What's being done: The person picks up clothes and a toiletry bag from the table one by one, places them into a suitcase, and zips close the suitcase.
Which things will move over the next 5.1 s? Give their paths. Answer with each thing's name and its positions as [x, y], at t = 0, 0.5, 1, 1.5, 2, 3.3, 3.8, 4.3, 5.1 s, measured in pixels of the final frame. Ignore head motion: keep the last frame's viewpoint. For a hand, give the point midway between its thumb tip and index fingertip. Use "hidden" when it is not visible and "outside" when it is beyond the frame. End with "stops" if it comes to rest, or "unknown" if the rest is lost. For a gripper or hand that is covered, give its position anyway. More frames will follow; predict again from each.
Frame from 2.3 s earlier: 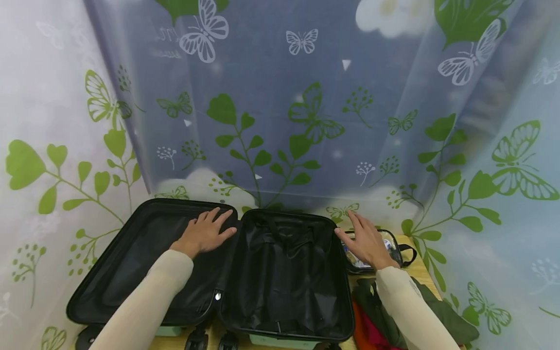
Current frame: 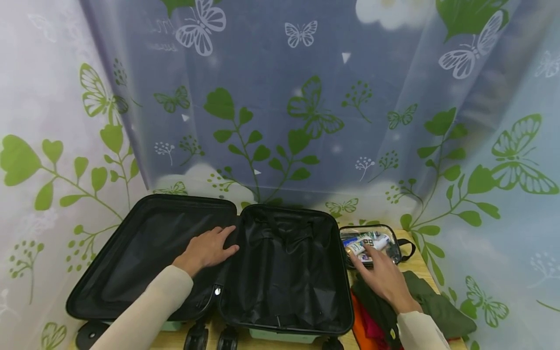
olive green folded garment: [417, 297] [417, 297] [417, 297] [417, 297] [417, 297] [417, 297] [417, 297] [384, 282] [380, 274]
right hand: [353, 246] [359, 255] [373, 266] [390, 279] [401, 291] [425, 327] [428, 331] [431, 329] [434, 314]

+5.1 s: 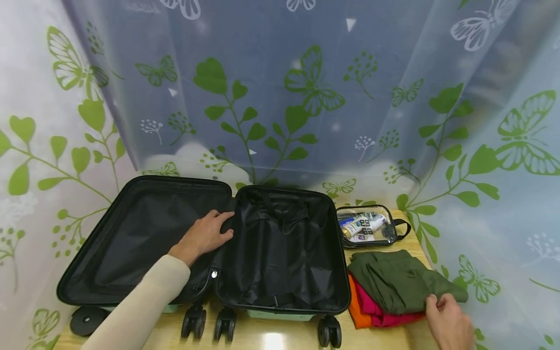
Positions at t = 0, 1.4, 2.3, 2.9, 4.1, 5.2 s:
olive green folded garment: [403, 282] [406, 274] [407, 254] [396, 243] [361, 233] [325, 236]
right hand: [427, 294] [419, 263] [421, 241] [406, 228] [368, 221] [336, 216]

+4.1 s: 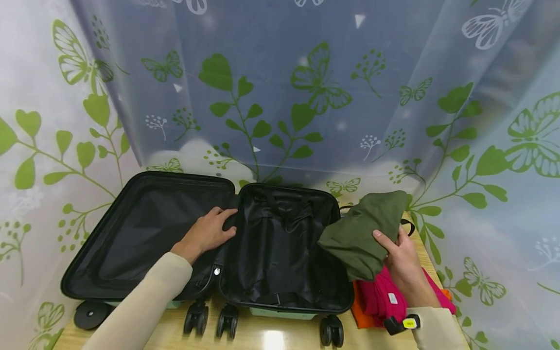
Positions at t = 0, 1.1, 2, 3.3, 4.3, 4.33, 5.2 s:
olive green folded garment: [366, 233] [329, 236] [299, 241] [293, 251] [301, 257] [301, 257] [305, 259]
right hand: [372, 221] [340, 216] [310, 221] [303, 229] [316, 234] [316, 234] [333, 229]

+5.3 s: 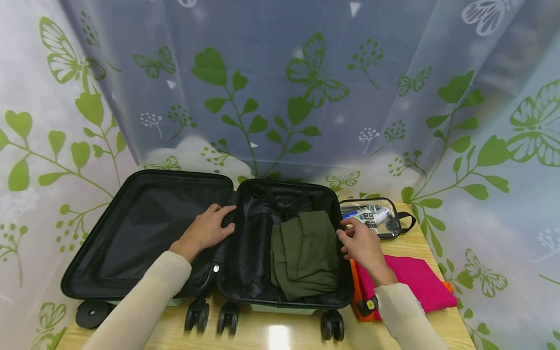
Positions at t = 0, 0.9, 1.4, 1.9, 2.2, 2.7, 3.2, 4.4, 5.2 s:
right hand: [335, 225] [350, 234] [363, 242] [371, 246] [375, 250] [385, 254] [385, 256] [395, 268] [406, 287]

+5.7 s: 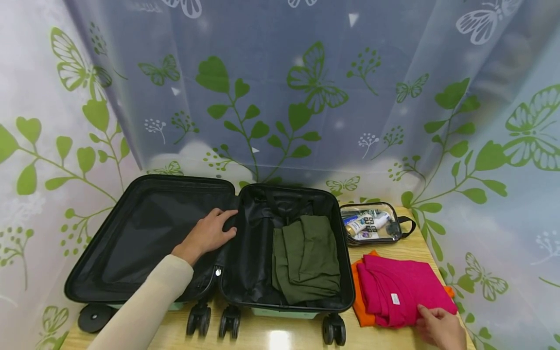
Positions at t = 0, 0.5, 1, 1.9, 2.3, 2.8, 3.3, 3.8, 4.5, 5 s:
bright pink folded shirt: [403, 289] [403, 289] [405, 288] [405, 284] [405, 284] [404, 274] [403, 280] [405, 268] [395, 243] [392, 236]
right hand: [412, 307] [414, 312] [418, 302] [417, 280] [420, 276] [423, 267] [418, 273] [424, 258] [412, 232] [408, 225]

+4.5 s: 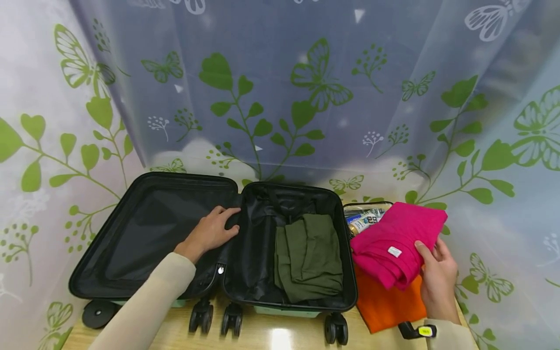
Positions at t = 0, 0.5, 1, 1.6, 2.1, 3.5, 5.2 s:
bright pink folded shirt: [399, 243] [396, 236] [391, 233] [386, 230] [383, 227] [340, 228] [313, 251]
right hand: [416, 232] [413, 225] [407, 220] [398, 216] [396, 211] [359, 208] [327, 228]

